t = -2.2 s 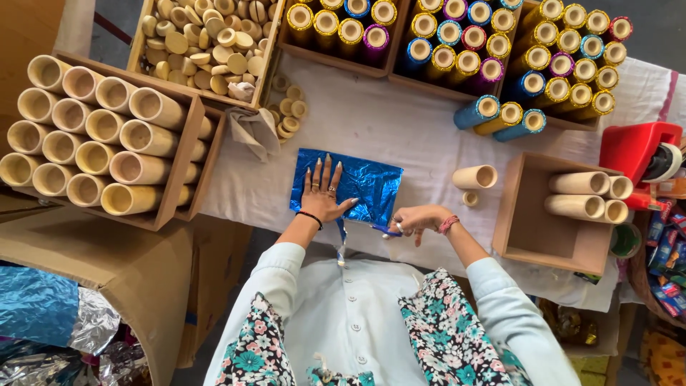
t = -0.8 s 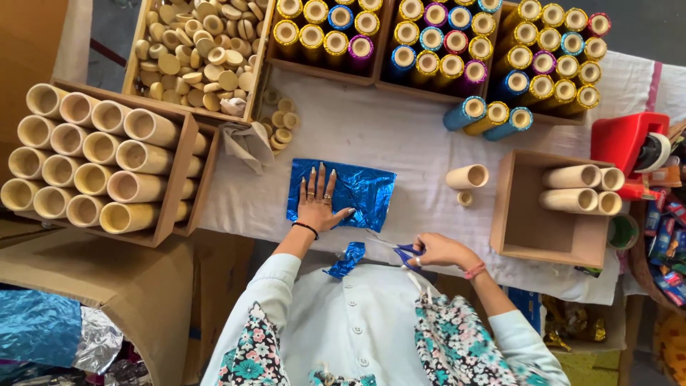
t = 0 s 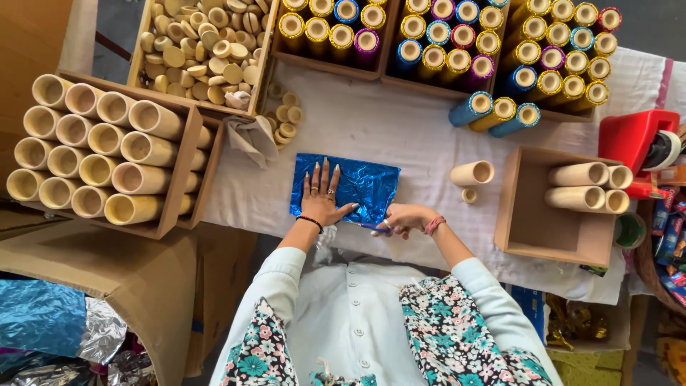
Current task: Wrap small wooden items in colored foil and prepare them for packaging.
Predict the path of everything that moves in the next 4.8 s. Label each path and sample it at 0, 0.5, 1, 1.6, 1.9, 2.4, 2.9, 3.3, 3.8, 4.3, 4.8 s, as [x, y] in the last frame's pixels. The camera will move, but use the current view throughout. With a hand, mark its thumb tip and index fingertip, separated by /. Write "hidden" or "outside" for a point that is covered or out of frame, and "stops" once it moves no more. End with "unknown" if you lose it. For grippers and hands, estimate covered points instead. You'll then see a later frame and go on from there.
blue and silver foil sheet: [346, 190] [346, 190] [349, 190] [350, 192] [349, 192] [351, 191] [362, 188] stops
blue-handled scissors: [379, 228] [381, 227] [402, 248] [441, 226] [420, 189] [393, 159] [410, 189] [437, 200] [439, 243] [439, 242] [436, 238]
left hand: [355, 207]/[336, 165] [355, 207]/[337, 165] [357, 207]/[338, 166] [363, 210]/[343, 170] [370, 209]/[362, 181] [387, 209]/[363, 177] [377, 217]/[369, 178] [377, 225]/[379, 175] [383, 226]/[380, 177] [385, 233]/[380, 177] [386, 238]/[376, 176]
right hand: [375, 232]/[384, 236] [377, 227]/[381, 231] [412, 259]/[417, 252] [440, 243]/[434, 237] [424, 200]/[419, 199] [397, 172]/[404, 162] [410, 201]/[416, 196] [435, 215]/[448, 213] [447, 244]/[438, 249] [456, 249]/[442, 263] [447, 243]/[439, 258]

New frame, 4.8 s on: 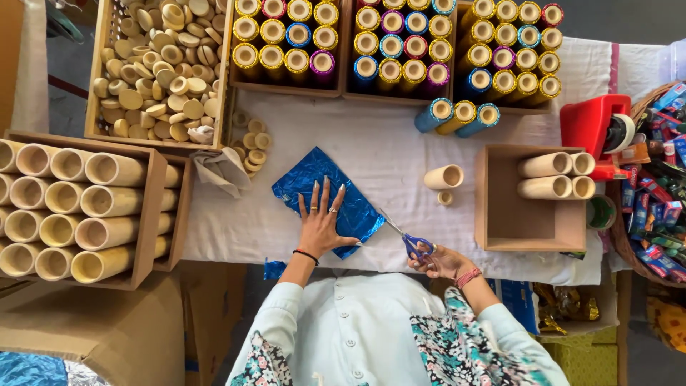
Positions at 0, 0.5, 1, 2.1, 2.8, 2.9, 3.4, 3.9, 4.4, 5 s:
blue and silver foil sheet: [328, 202] [328, 203] [327, 202] [330, 190] [332, 181] [332, 180] [338, 180] [342, 190] [349, 194] [349, 196]
blue-handled scissors: [409, 240] [409, 241] [408, 238] [409, 236] [388, 246] [387, 246] [381, 236] [381, 234] [389, 231] [388, 228]
left hand: [360, 247]/[341, 187] [361, 247]/[333, 186] [361, 246]/[335, 185] [373, 248]/[359, 200] [365, 224]/[354, 194] [365, 224]/[354, 195] [369, 228]/[362, 201] [367, 228]/[364, 204] [371, 238]/[373, 212] [375, 242]/[379, 216]
right hand: [421, 244]/[416, 259] [420, 245]/[418, 257] [418, 242]/[416, 255] [420, 242]/[416, 257] [405, 254]/[390, 273] [403, 254]/[388, 272] [395, 245]/[382, 261] [391, 241]/[381, 259] [399, 234]/[385, 256] [399, 233]/[388, 252]

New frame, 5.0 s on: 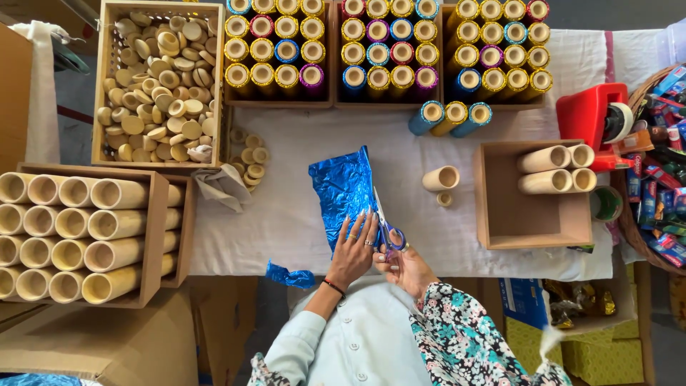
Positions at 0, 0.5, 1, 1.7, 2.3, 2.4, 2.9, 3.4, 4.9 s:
blue and silver foil sheet: [344, 197] [344, 197] [336, 199] [354, 208] [323, 192] [323, 192] [323, 204] [331, 212] [338, 287]
blue-handled scissors: [384, 227] [385, 224] [381, 222] [392, 248] [416, 226] [411, 237] [377, 209] [376, 218] [422, 277]
left hand: [372, 242]/[374, 216] [369, 243]/[373, 219] [365, 250]/[372, 224] [367, 284]/[359, 232] [371, 199]/[346, 160] [361, 193]/[340, 160] [301, 185]/[271, 163] [299, 199]/[280, 175] [290, 267]/[271, 220]
right hand: [395, 232]/[385, 251] [396, 230]/[387, 251] [394, 227]/[386, 247] [393, 254]/[395, 260] [407, 244]/[404, 240] [403, 246]/[404, 241] [382, 224]/[392, 214] [383, 235]/[393, 226] [442, 301]/[435, 282]

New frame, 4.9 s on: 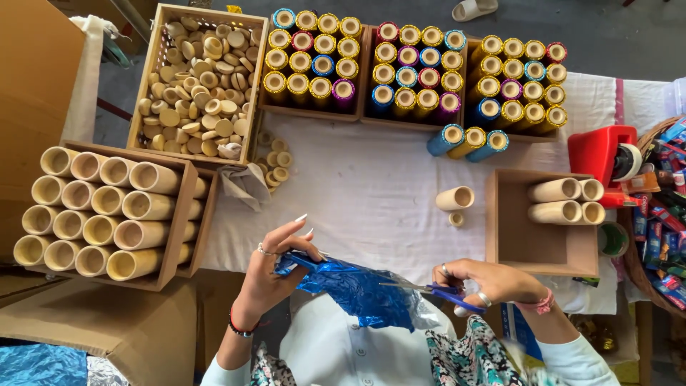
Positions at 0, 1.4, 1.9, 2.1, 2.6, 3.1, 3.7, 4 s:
blue-handled scissors: [437, 292] [409, 278] [411, 282] [412, 281] [410, 282] [410, 292] stops
left hand: [312, 269]/[302, 220] [342, 275]/[334, 219] [349, 284]/[333, 216] [350, 282]/[335, 216] [351, 280]/[336, 215] [350, 280]/[342, 217] [347, 278]/[341, 213] [360, 286]/[359, 220]
right hand: [457, 316]/[450, 298] [432, 297]/[425, 290] [433, 300]/[428, 289] [433, 300]/[428, 290] [427, 300]/[430, 293] [437, 310]/[418, 309] [441, 309]/[419, 309] [436, 308]/[422, 308]

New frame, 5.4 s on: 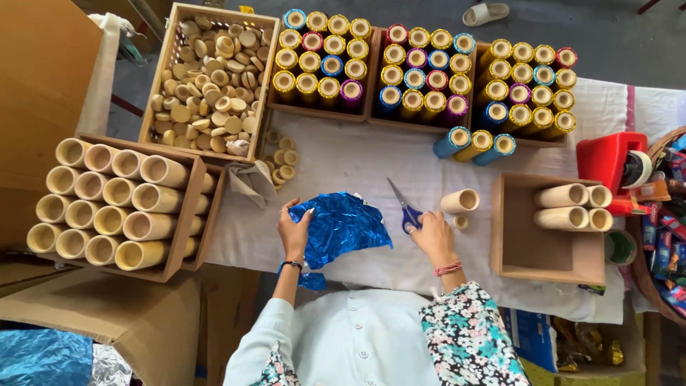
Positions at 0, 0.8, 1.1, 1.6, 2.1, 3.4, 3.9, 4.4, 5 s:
blue and silver foil sheet: [339, 225] [334, 213] [330, 209] [331, 213] [335, 214] [353, 254] [347, 237] [261, 272] [233, 277]
blue and silver foil piece: hidden hidden hidden hidden hidden [297, 240] [295, 273] [202, 360] outside
left hand: [311, 210]/[297, 200] [303, 205]/[290, 206] [296, 205]/[286, 208] [301, 208]/[293, 210] [302, 211]/[294, 212] [282, 230]/[265, 219] [259, 281]/[257, 268] [177, 384]/[169, 372] outside/[164, 384]
right hand: [409, 229]/[422, 220] [345, 256]/[346, 237] [329, 284]/[319, 276] [565, 307]/[575, 308] [622, 352]/[623, 349] [380, 263]/[374, 252] [356, 241]/[354, 234] [271, 287]/[268, 277] [238, 293]/[240, 287]

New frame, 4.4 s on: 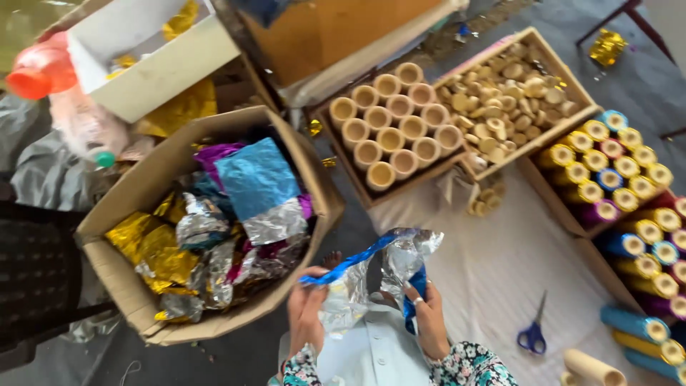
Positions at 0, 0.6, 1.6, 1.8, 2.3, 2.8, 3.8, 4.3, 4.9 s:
blue and silver foil sheet: [407, 268] [388, 249] [400, 264] [397, 263] [406, 274] [458, 298] [477, 291] [490, 282] [497, 279]
blue and silver foil piece: [343, 292] [300, 326] [282, 300] hidden hidden hidden hidden hidden hidden
plain wooden tube: [593, 370] [593, 370] [593, 370] [593, 370] [593, 370] [593, 370] [593, 370] [593, 370] [569, 374]
left hand: [315, 289]/[314, 274] [275, 278]/[280, 268] [273, 296]/[275, 289] [267, 277]/[268, 271] [266, 264]/[270, 263] [299, 254]/[306, 237] [463, 273]/[461, 262] [489, 301]/[512, 285] [485, 302]/[509, 276]
right hand: [407, 286]/[405, 276] [388, 268]/[387, 263] [396, 281]/[398, 275] [394, 281]/[397, 275] [397, 291]/[398, 287] [443, 316]/[441, 304] [475, 304]/[468, 314] [474, 315]/[468, 322] [552, 343]/[593, 356]

